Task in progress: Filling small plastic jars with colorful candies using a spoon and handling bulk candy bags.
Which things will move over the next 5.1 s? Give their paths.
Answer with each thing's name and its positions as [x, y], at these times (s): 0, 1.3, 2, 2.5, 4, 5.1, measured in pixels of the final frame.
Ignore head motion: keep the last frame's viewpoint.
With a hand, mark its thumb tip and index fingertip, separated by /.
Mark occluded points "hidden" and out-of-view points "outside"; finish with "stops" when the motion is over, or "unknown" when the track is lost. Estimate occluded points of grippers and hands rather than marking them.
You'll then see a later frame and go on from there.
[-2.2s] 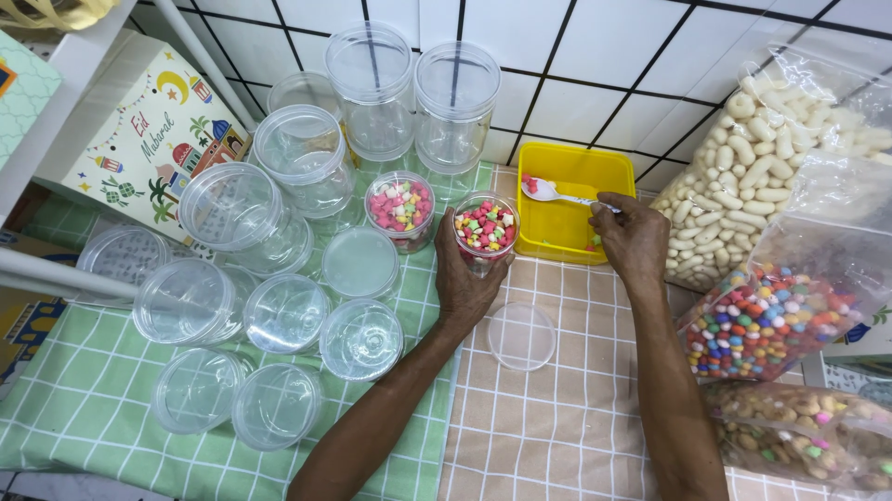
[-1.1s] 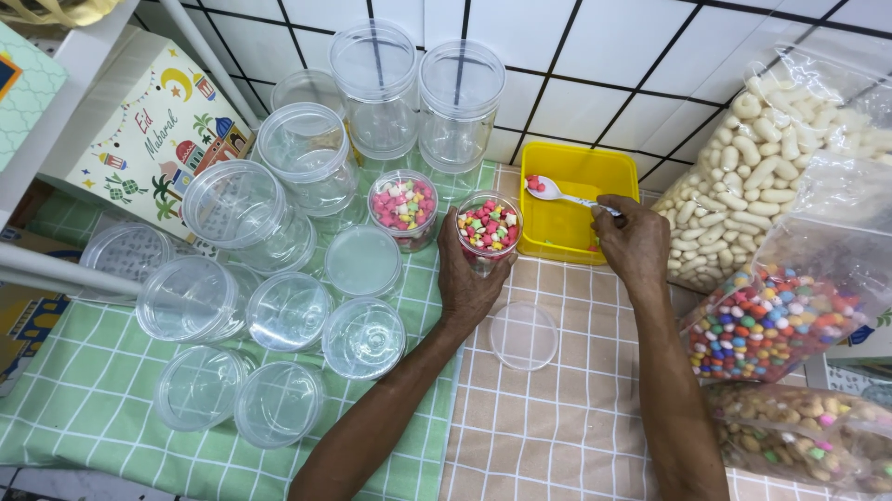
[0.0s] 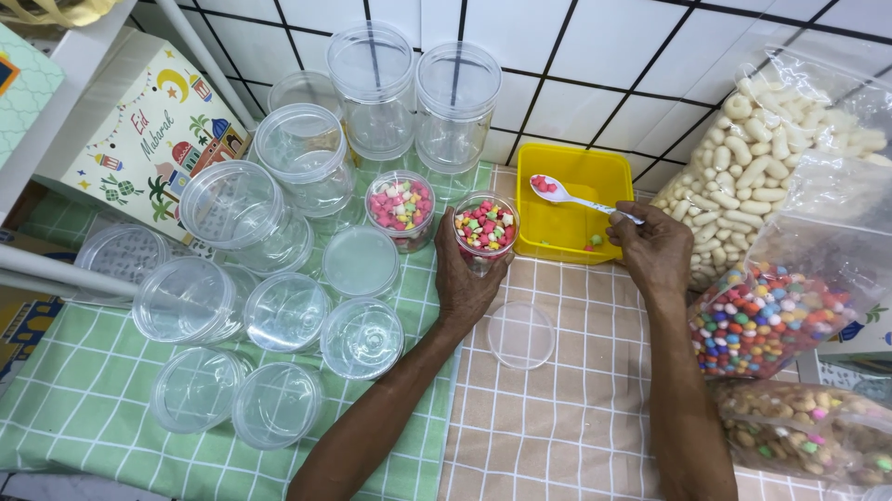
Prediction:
white plastic spoon: [580, 200] [566, 200] [578, 197] [592, 210] [556, 216] [556, 216]
round clear plastic lid: [521, 335] [521, 335] [521, 335] [521, 335] [480, 231] [480, 226]
right hand: [614, 216]/[619, 202] [597, 215]/[593, 203] [617, 219]/[623, 201] [624, 228]/[625, 217] [475, 271]/[469, 201] [477, 256]/[495, 199]

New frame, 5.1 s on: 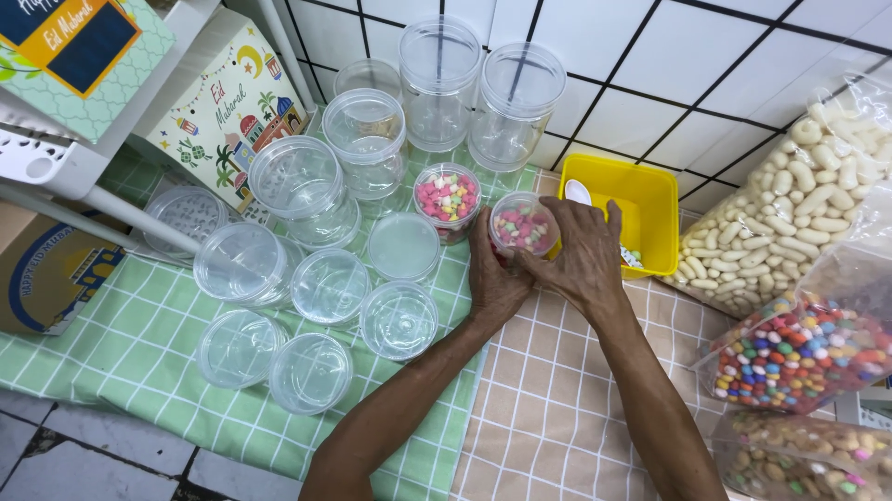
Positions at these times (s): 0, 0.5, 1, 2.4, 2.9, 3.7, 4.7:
small clear jar of pink and pastel candies: [521, 237] [522, 236] [521, 235] [521, 235] [524, 236] [519, 257] [518, 256]
round clear plastic lid: [524, 225] [525, 224] [524, 224] [523, 224] [525, 223] [523, 245] [522, 246]
left hand: [539, 256]/[486, 211] [534, 251]/[486, 207] [541, 260]/[489, 208] [539, 257]/[484, 207] [532, 261]/[482, 207] [524, 282]/[481, 228] [530, 282]/[481, 232]
right hand: [518, 255]/[542, 201] [519, 257]/[536, 200] [521, 261]/[527, 205] [519, 252]/[533, 205] [519, 250]/[543, 211] [513, 273]/[537, 231] [506, 267]/[533, 217]

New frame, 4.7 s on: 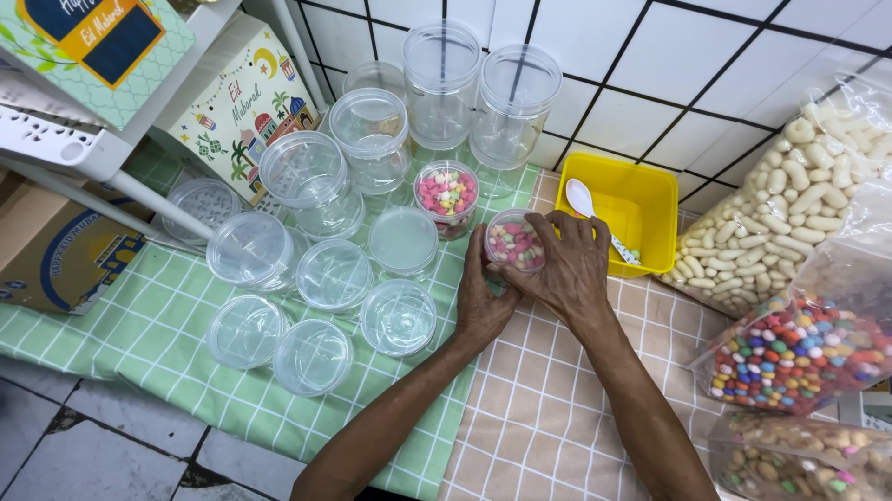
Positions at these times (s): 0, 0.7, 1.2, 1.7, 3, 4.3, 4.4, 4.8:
white plastic spoon: [598, 220] [598, 220] [598, 220] [598, 220] [620, 241] [608, 289] stops
small clear jar of pink and pastel candies: [513, 250] [513, 248] [488, 258] [421, 245] [400, 239] stops
round clear plastic lid: [517, 241] [518, 238] [490, 250] [418, 241] [398, 231] stops
small empty jar with frosted lid: [404, 244] [425, 248] [441, 252] [523, 210] [501, 211] stops
zip bag of multicolored round candies: [806, 337] [806, 337] [806, 337] [806, 337] [806, 337] [806, 337] [806, 337] [824, 326]
left hand: [526, 277]/[478, 227] [450, 254]/[427, 193] [453, 271]/[452, 215] [539, 236]/[536, 173] [597, 226]/[617, 219] [637, 309]/[643, 289] [708, 299]/[704, 290] [813, 280]/[788, 288]
right hand: [501, 261]/[529, 213] [504, 265]/[526, 221] [485, 287]/[497, 236] [447, 288]/[477, 266] [470, 334]/[476, 304] [623, 325]/[628, 312] [641, 328]/[644, 314] [644, 343]/[650, 337]

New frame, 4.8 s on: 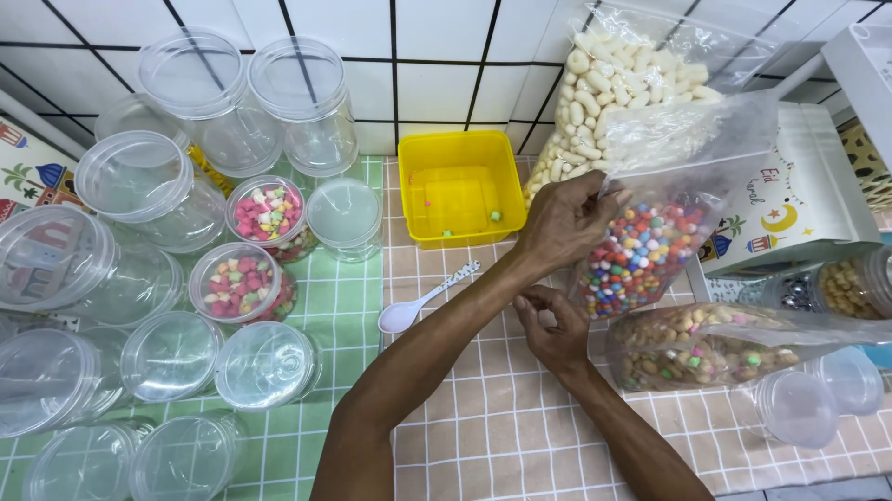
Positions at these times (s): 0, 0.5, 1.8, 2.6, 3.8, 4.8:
zip bag of multicolored round candies: [658, 220] [532, 243] [537, 256] [529, 241] [510, 248] [530, 224]
left hand: [620, 194]/[607, 207] [478, 222]/[483, 182] [541, 180]/[528, 199] [506, 172]/[533, 163] [493, 177]/[501, 180] [531, 133]/[538, 135]
right hand: [521, 295]/[523, 288] [550, 276]/[578, 261] [550, 184]/[562, 175] [557, 261]/[576, 194] [516, 198]/[513, 204] [591, 176]/[608, 189]

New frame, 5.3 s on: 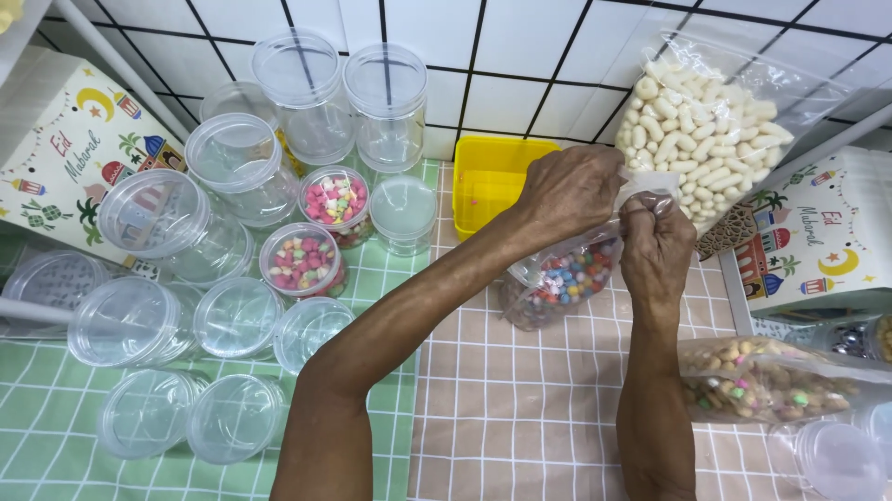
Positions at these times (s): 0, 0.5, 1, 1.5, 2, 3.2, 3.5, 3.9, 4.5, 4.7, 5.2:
zip bag of multicolored round candies: [571, 257] [567, 266] [567, 259] [570, 256] [592, 247] [570, 229] [574, 236] [596, 244] [601, 236] [611, 233] [617, 223]
left hand: [614, 179]/[618, 183] [606, 187]/[615, 182] [584, 212]/[609, 151] [581, 169]/[629, 143] [606, 250]/[595, 249] [558, 200]/[554, 204] [583, 205]/[573, 217] [529, 154]/[537, 162] [508, 152]/[511, 158] [506, 155]/[509, 164] [502, 168]/[503, 140]
right hand: [632, 199]/[620, 222] [627, 202]/[624, 231] [630, 213]/[632, 244] [631, 208]/[632, 238] [642, 190]/[709, 188] [648, 304]/[698, 285] [590, 331]/[568, 312] [616, 328]/[651, 304] [629, 308]/[674, 288] [637, 303]/[688, 283] [646, 286]/[693, 262]

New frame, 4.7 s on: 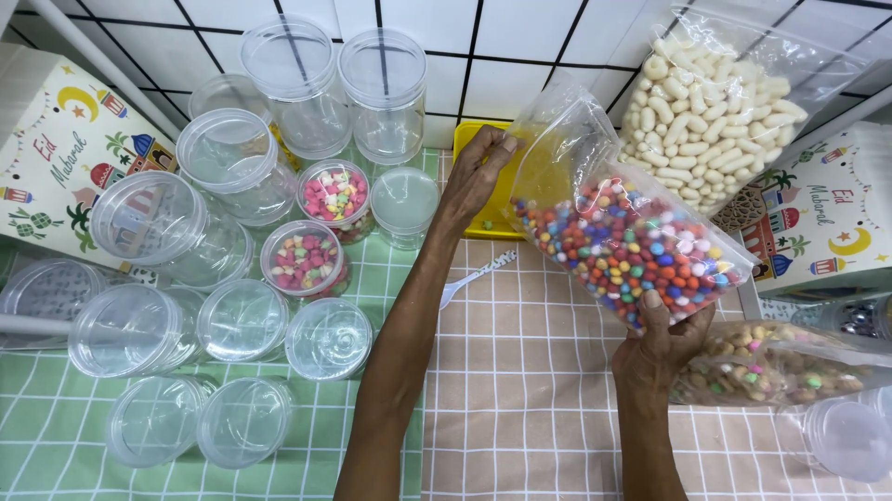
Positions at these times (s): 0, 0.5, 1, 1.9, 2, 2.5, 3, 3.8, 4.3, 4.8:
zip bag of multicolored round candies: [622, 220] [627, 209] [624, 205] [637, 187] [638, 186] [639, 182] [646, 189] [645, 163] [652, 140] [664, 123]
left hand: [512, 142]/[514, 151] [506, 154]/[506, 125] [493, 143]/[496, 146] [496, 147]/[495, 149] [495, 146]/[494, 148] [493, 148]/[500, 150] [496, 150]/[484, 169] stops
right hand: [649, 291]/[701, 268] [659, 273]/[706, 247] [659, 264]/[710, 236] [690, 230]/[759, 183] [690, 221]/[765, 182] [699, 225]/[767, 177] [719, 234]/[794, 199] [656, 210]/[786, 189] [664, 189]/[814, 176] [674, 184]/[830, 174]

